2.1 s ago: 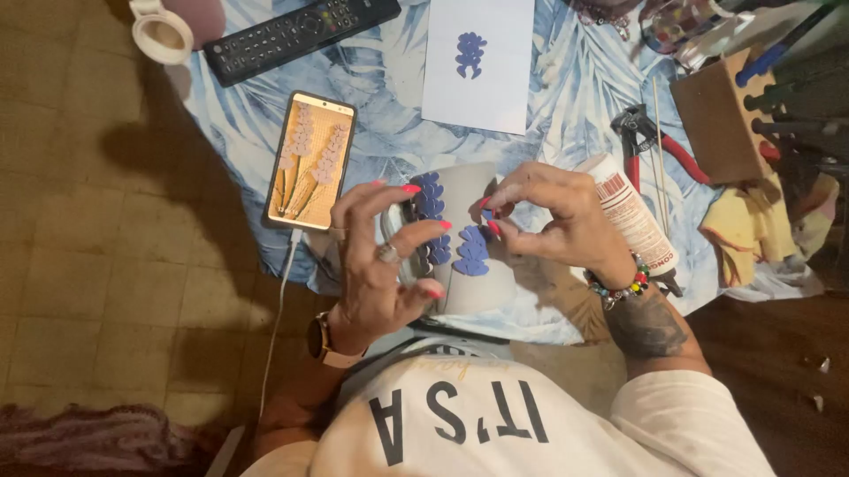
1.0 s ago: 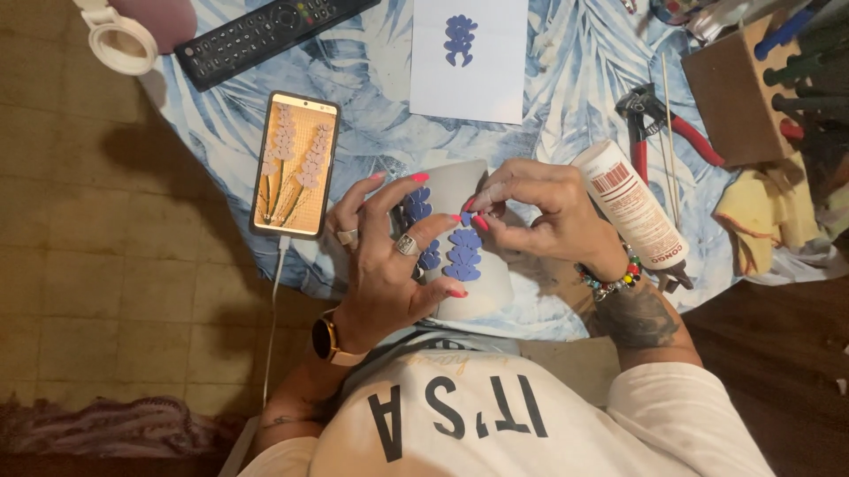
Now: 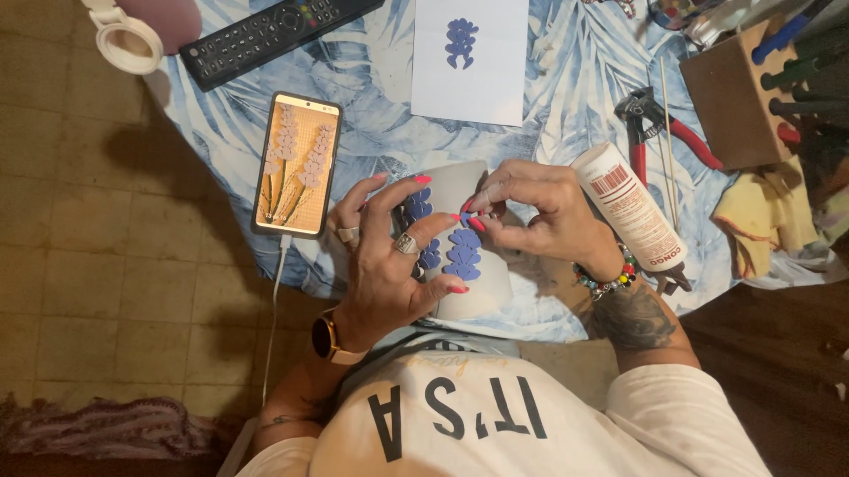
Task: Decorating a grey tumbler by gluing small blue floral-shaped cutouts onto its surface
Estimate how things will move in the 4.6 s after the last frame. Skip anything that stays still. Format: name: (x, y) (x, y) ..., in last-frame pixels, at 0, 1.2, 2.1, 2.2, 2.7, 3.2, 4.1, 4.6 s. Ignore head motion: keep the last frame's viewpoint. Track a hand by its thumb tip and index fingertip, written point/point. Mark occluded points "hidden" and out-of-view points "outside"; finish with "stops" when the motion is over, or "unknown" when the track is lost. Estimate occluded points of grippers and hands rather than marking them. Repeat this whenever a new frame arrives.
left hand: (458, 288)/(453, 222) (459, 288)/(452, 223) (396, 299)/(393, 223) (394, 301)/(394, 228) (403, 306)/(403, 231) stops
right hand: (476, 217)/(473, 207) (474, 221)/(472, 210) (490, 243)/(476, 219) (488, 243)/(477, 222) (479, 239)/(472, 221) (478, 242)/(474, 224) (495, 198)/(472, 204) (491, 201)/(470, 206)

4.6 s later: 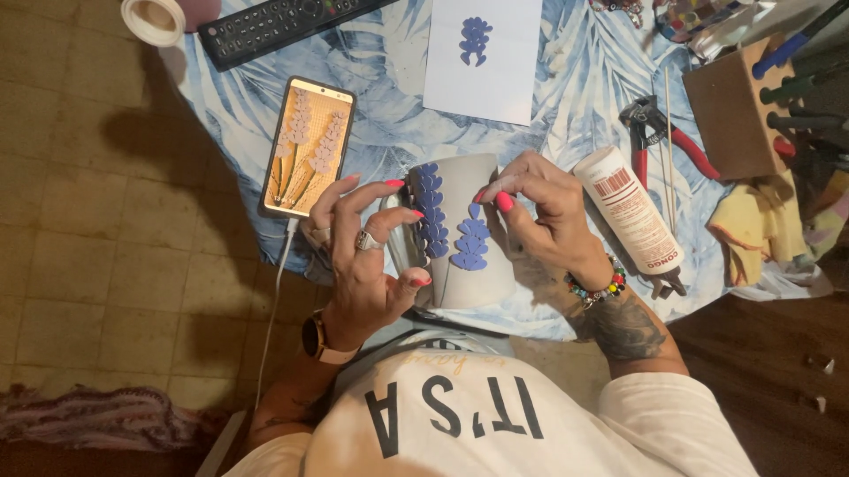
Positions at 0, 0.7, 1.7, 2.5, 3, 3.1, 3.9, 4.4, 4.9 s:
small blue petal cutout: (464, 58) (464, 58) hidden hidden (476, 67) (475, 69) (658, 391) (654, 448) outside
left hand: (418, 282)/(419, 219) (418, 279)/(414, 221) (415, 266)/(418, 215) (430, 315)/(425, 246) (451, 346)/(429, 273) (454, 347)/(432, 275) (577, 379)/(569, 351) (577, 349)/(568, 328) (589, 394)/(581, 377)
right hand: (504, 192)/(482, 197) (512, 77)/(503, 59) (476, 69)/(469, 46) (469, 74)/(470, 59) (470, 79)/(474, 58) (466, 78)/(472, 61) (596, 311)/(592, 302) (596, 343)/(639, 359) (623, 270)/(673, 206)

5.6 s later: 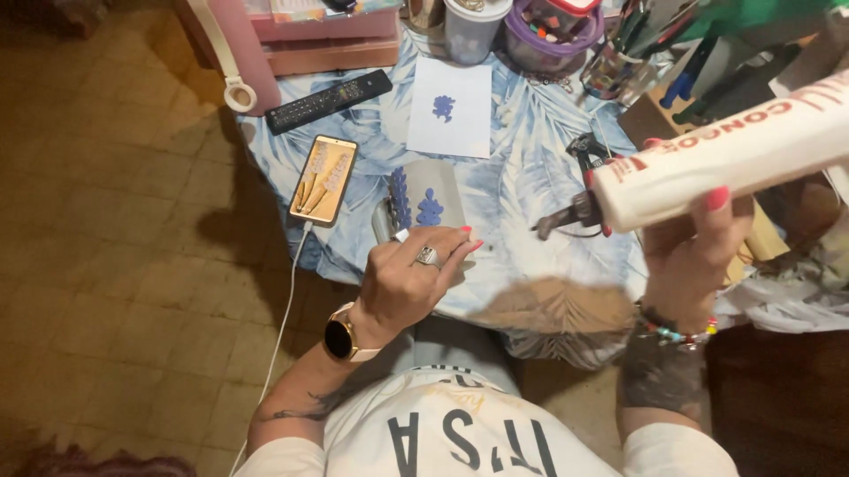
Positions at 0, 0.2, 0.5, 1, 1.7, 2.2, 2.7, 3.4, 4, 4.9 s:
white glue bottle: (743, 148) (710, 190) (705, 207) (708, 238) (711, 259) (711, 261) (629, 157) (560, 197) stops
small blue petal cutout: (475, 238) (474, 238) (480, 241) (484, 247) (489, 249) (488, 251) (486, 257) (440, 202) (430, 179) (418, 189)
left hand: (473, 246)/(465, 234) (474, 242)/(460, 240) (481, 247)/(464, 245) (480, 250)/(472, 248) (473, 242)/(468, 261) (474, 245)/(472, 258) (480, 262)/(474, 257) (425, 192)/(425, 209) (410, 158)/(405, 174) (420, 235)/(404, 173)
right hand: (708, 192)/(721, 131) (660, 229)/(710, 179) (649, 247)/(672, 177) (655, 279)/(672, 199) (656, 296)/(687, 217) (656, 282)/(712, 205) (582, 193)/(625, 163) (449, 205)/(445, 202) (428, 175)/(430, 174) (417, 187)/(421, 178)

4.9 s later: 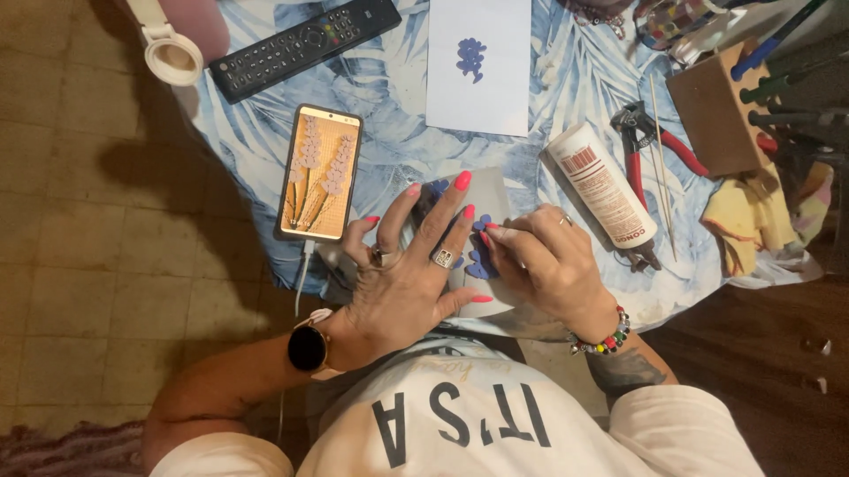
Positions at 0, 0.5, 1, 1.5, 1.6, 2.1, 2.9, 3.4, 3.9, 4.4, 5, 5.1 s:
left hand: (486, 292)/(467, 213) (490, 295)/(464, 217) (490, 292)/(464, 219) (489, 292)/(463, 216) (490, 292)/(463, 216) (488, 292)/(463, 215) (493, 297)/(457, 227) (490, 295)/(463, 214) (492, 297)/(456, 212) (492, 306)/(471, 216) (491, 307)/(477, 214) (490, 308)/(477, 213)
right hand: (491, 240)/(498, 229) (523, 238)/(513, 223) (502, 242)/(495, 229) (524, 231)/(502, 228) (510, 235)/(501, 228) (508, 234)/(492, 225) (527, 227)/(510, 218) (503, 234)/(494, 225) (509, 235)/(494, 223) (540, 219)/(529, 208) (539, 223)/(524, 210) (536, 225)/(523, 217)

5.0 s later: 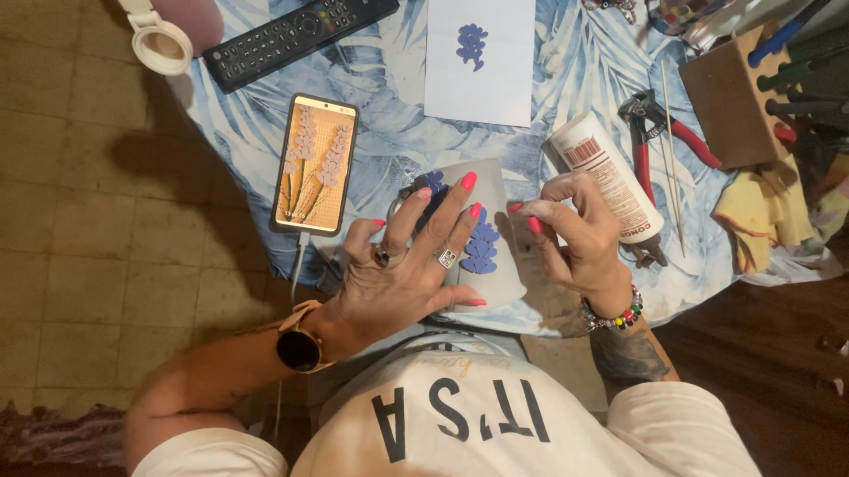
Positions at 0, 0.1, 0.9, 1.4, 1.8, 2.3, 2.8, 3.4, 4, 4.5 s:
left hand: (487, 304)/(472, 208) (486, 305)/(472, 207) (482, 300)/(471, 206) (478, 303)/(461, 207) (478, 301)/(461, 206) (480, 303)/(460, 207) (479, 299)/(461, 207) (477, 305)/(440, 231) (483, 312)/(452, 216) (460, 245)/(449, 195)
right hand: (537, 218)/(522, 204) (533, 220)/(521, 212) (512, 223)/(492, 219) (507, 227)/(490, 221) (506, 227)/(490, 221) (509, 226)/(490, 222) (504, 235)/(487, 219) (520, 217)/(503, 208) (558, 94)/(548, 87) (468, 80)/(493, 67)

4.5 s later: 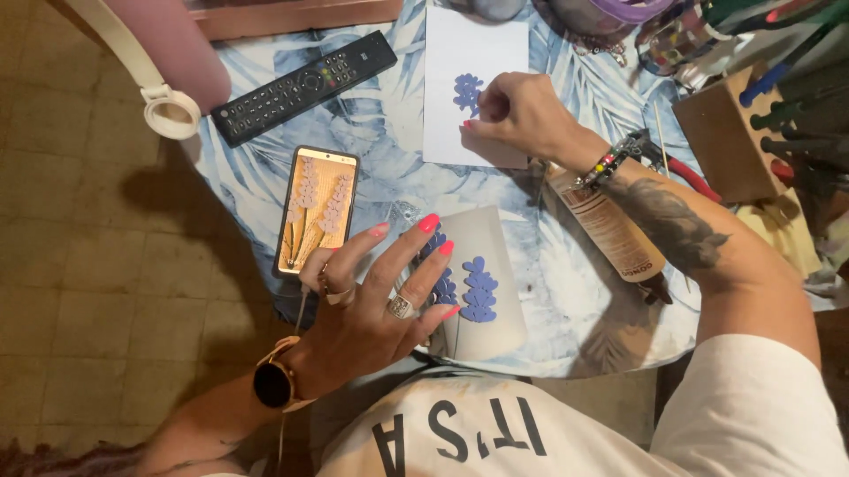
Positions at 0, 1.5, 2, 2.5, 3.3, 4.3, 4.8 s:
white glue bottle: (612, 225) (612, 225) (612, 225) (628, 216) outside outside (693, 252)
small blue petal cutout: (475, 113) outside outside outside outside outside outside
left hand: (455, 306)/(443, 255) (663, 469)/(649, 446) (624, 440)/(621, 433) (618, 455)/(608, 453) (605, 439)/(603, 435) (633, 472)/(627, 465) outside/(625, 473)
right hand: (464, 128)/(487, 115) (664, 461)/(667, 461) (667, 331)/(703, 288) (651, 289)/(670, 258) outside/(787, 411) outside/(847, 470) (677, 301)/(701, 263)

